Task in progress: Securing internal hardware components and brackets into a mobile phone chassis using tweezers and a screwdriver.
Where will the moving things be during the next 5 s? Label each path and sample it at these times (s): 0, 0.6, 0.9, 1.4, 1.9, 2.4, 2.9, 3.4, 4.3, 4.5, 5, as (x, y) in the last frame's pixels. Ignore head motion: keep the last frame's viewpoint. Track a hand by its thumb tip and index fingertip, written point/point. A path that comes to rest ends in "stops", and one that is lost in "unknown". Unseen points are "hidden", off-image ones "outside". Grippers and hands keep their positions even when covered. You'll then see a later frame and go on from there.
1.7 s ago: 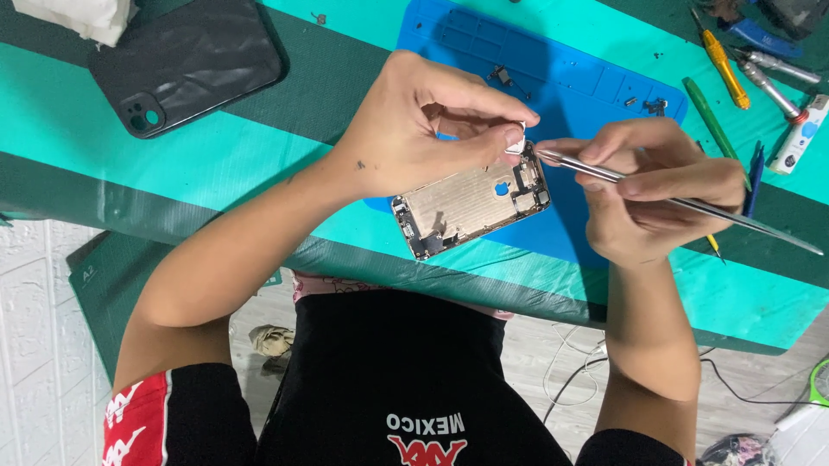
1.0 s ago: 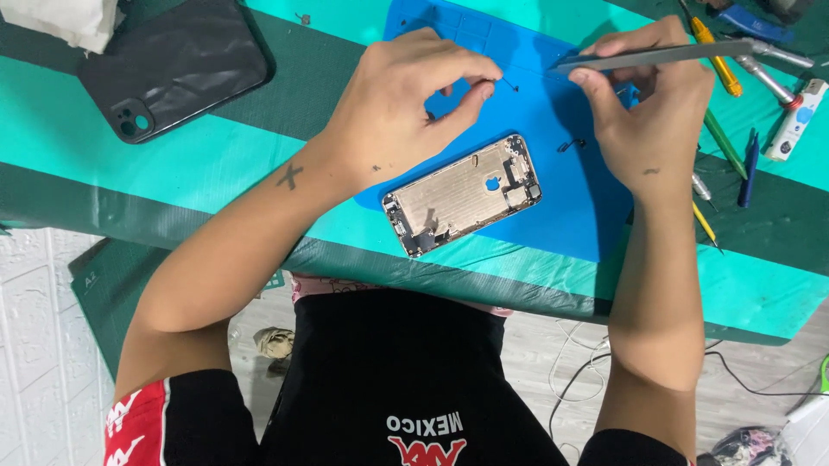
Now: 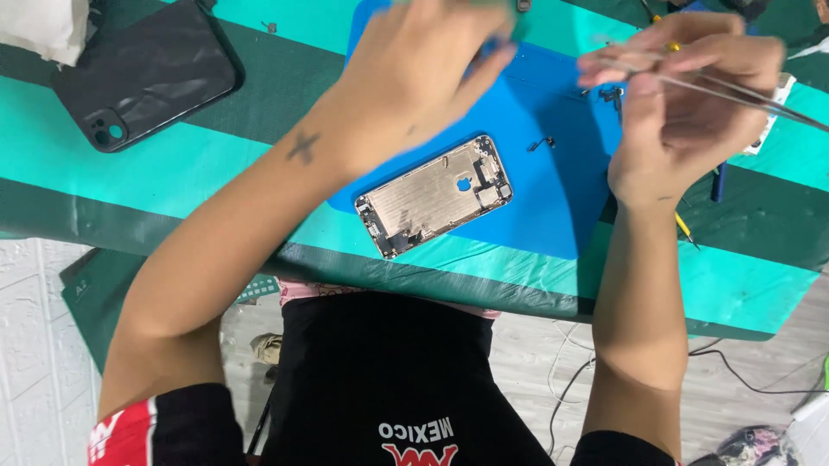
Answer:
gold phone chassis: (434, 197) (436, 196) (429, 200) (424, 213) (410, 224) (422, 223) (431, 220) stops
metal tweezers: (719, 88) (540, 155) (555, 161) (573, 195) (548, 218) (561, 221) (578, 204) (584, 196) (572, 211) (557, 229) (569, 222)
right hand: (641, 75)/(673, 57) (483, 181)/(479, 171) (497, 179)/(494, 175) (522, 190)/(506, 205) (510, 212)/(486, 219) (524, 201)/(496, 214) (524, 191)/(512, 199) (521, 195)/(519, 193) (523, 189)/(506, 204) (517, 211)/(498, 217) (512, 208)/(503, 213)

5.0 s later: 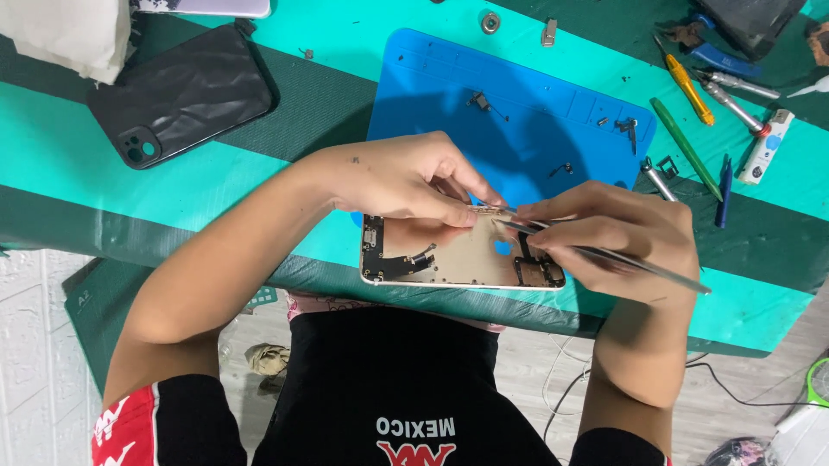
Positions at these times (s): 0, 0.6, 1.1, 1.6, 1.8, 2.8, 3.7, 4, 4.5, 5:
gold phone chassis: (461, 250) (393, 183) (360, 186) (360, 184) (360, 182) (423, 225) (429, 241) (422, 246) (426, 249) (435, 249)
metal tweezers: (600, 254) (679, 154) (548, 142) (539, 146) (539, 154) (539, 250) (532, 255) (583, 236) (543, 218) (484, 231)
left hand: (480, 224)/(496, 229) (411, 144)/(451, 144) (394, 158)/(415, 150) (388, 149)/(412, 145) (388, 149)/(411, 143) (438, 186)/(399, 192) (454, 205)/(419, 220) (459, 214)/(447, 234) (451, 210)/(412, 223) (460, 211)/(419, 214)
right hand: (544, 238)/(534, 243) (606, 146)/(627, 146) (495, 159)/(508, 154) (481, 169)/(499, 155) (481, 172)/(499, 160) (498, 237)/(491, 232) (492, 244)/(490, 242) (508, 234)/(518, 228) (510, 208)/(503, 207) (473, 225)/(483, 208)

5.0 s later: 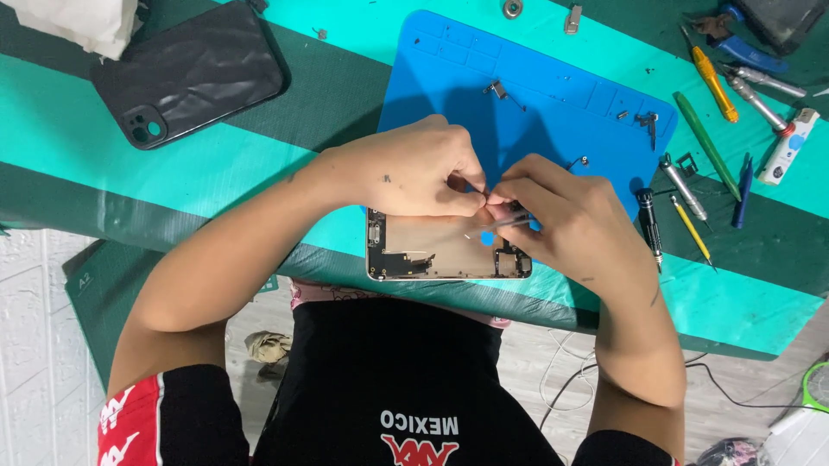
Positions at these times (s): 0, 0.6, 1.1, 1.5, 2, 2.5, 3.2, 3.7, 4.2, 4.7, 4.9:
gold phone chassis: (448, 239) (455, 240) (457, 238) (455, 240) (450, 237) (458, 230) (420, 169) (390, 114) (374, 102) (393, 121) (410, 149)
metal tweezers: (500, 223) (511, 205) (527, 209) (522, 191) (539, 196) (664, 133) (662, 113) (818, 86) (502, 227) stops
left hand: (475, 202)/(434, 204) (476, 202)/(456, 217) (487, 210)/(448, 214) (491, 210)/(437, 182) (480, 196)/(473, 193) (479, 198)/(464, 189) (453, 126)/(438, 124) (412, 44)/(401, 44) (392, 31)/(382, 37) (419, 54)/(398, 54) (450, 92)/(437, 93)
right hand: (489, 216)/(499, 199) (493, 209)/(494, 198) (497, 214)/(493, 202) (492, 203)/(509, 200) (510, 195)/(504, 195) (584, 157)/(581, 148) (616, 85)/(611, 90) (748, 72)/(769, 48) (497, 236)/(492, 216) (561, 171)/(559, 160) (649, 123)/(649, 107)

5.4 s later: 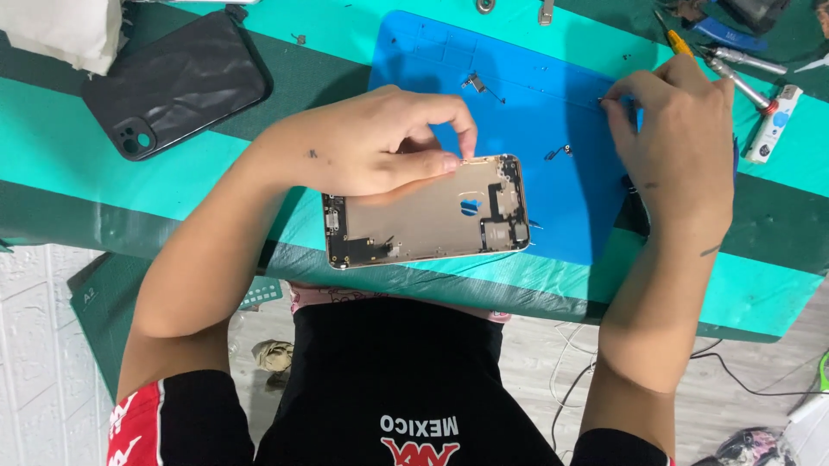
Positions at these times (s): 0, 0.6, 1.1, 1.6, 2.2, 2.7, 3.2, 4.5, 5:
gold phone chassis: (425, 212) (421, 215) (418, 217) (411, 226) (422, 240) (430, 243) (436, 242) (437, 248) (442, 237)
tiny metal clip: (601, 100) (584, 126) (561, 125) (553, 149) (539, 172) (509, 189) (475, 185) (485, 196) hidden
left hand: (454, 164)/(461, 162) (460, 167)/(464, 169) (460, 174)/(416, 197) (447, 185)/(399, 202) (454, 208)/(452, 208) (461, 207)/(461, 207) (474, 206)/(455, 202) (487, 217)/(462, 211) (468, 189)/(461, 189)
right hand: (608, 106)/(616, 93) (593, 125)/(598, 134) (575, 119)/(568, 127) (560, 142)/(568, 148) (544, 170)/(552, 158) (516, 183)/(518, 187) (477, 192)/(485, 194) (487, 202)/(499, 199) (494, 191)/(502, 184)

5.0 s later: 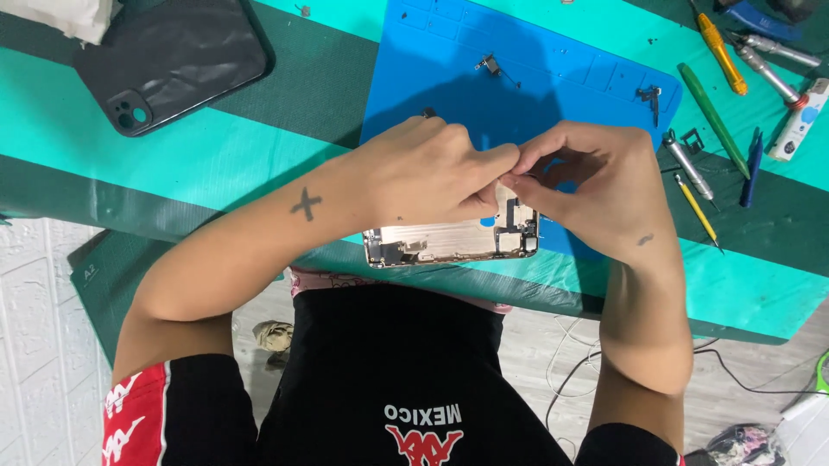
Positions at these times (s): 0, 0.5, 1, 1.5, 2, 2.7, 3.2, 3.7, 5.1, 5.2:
gold phone chassis: (449, 224) (455, 218) (490, 226) (492, 229) (497, 241) (449, 216) (464, 208) (488, 156) (491, 144) (492, 146)
black flex cable with metal bracket: (650, 98) (650, 98) (650, 98) (650, 98) (650, 98) (650, 98) (650, 98) (650, 98) (614, 143) (604, 145)
left hand: (479, 174)/(472, 174) (496, 177)/(466, 172) (477, 179)/(443, 204) (489, 192)/(440, 213) (467, 185)/(439, 229) (491, 163)/(438, 173) (493, 158)/(456, 169) (491, 83)/(479, 129) (493, 73)/(485, 89) (498, 77)/(481, 98)
right hand: (507, 177)/(516, 170) (520, 177)/(535, 182) (510, 188)/(514, 195) (500, 216)/(512, 213) (511, 216)/(512, 211) (528, 172)/(532, 153) (541, 152)/(537, 140) (738, 43)/(719, 25) (615, 137)/(624, 122) (606, 149)/(615, 117)

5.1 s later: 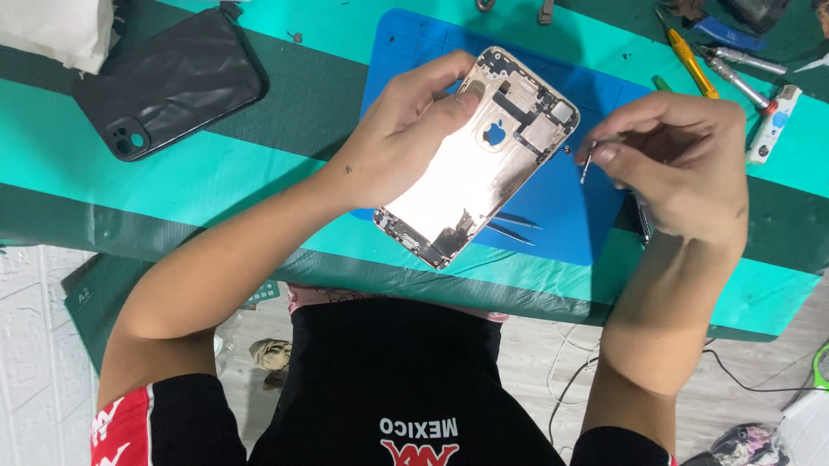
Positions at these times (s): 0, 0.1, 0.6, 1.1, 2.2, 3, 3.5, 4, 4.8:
gold phone chassis: (475, 158) (477, 160) (480, 170) (485, 178) (508, 187) (511, 184) (510, 177) (510, 178) (480, 214)
black flex cable with metal bracket: (593, 153) (584, 155) (586, 175) (573, 196) (530, 163) (519, 171) (511, 169) (518, 167) (520, 169)
left hand: (474, 93)/(468, 107) (478, 96)/(464, 116) (491, 120)/(453, 131) (479, 123)/(488, 143) (506, 189)/(511, 98) (487, 174)/(502, 81) (489, 164)/(535, 98) (490, 160)/(540, 100) (491, 173)/(541, 176)
right hand: (593, 147)/(601, 132) (585, 159)/(592, 129) (586, 181)/(589, 134) (576, 196)/(587, 167) (542, 164)/(564, 154) (524, 183)/(533, 185) (522, 182)/(525, 186) (528, 187)/(536, 187) (524, 186)/(528, 190)

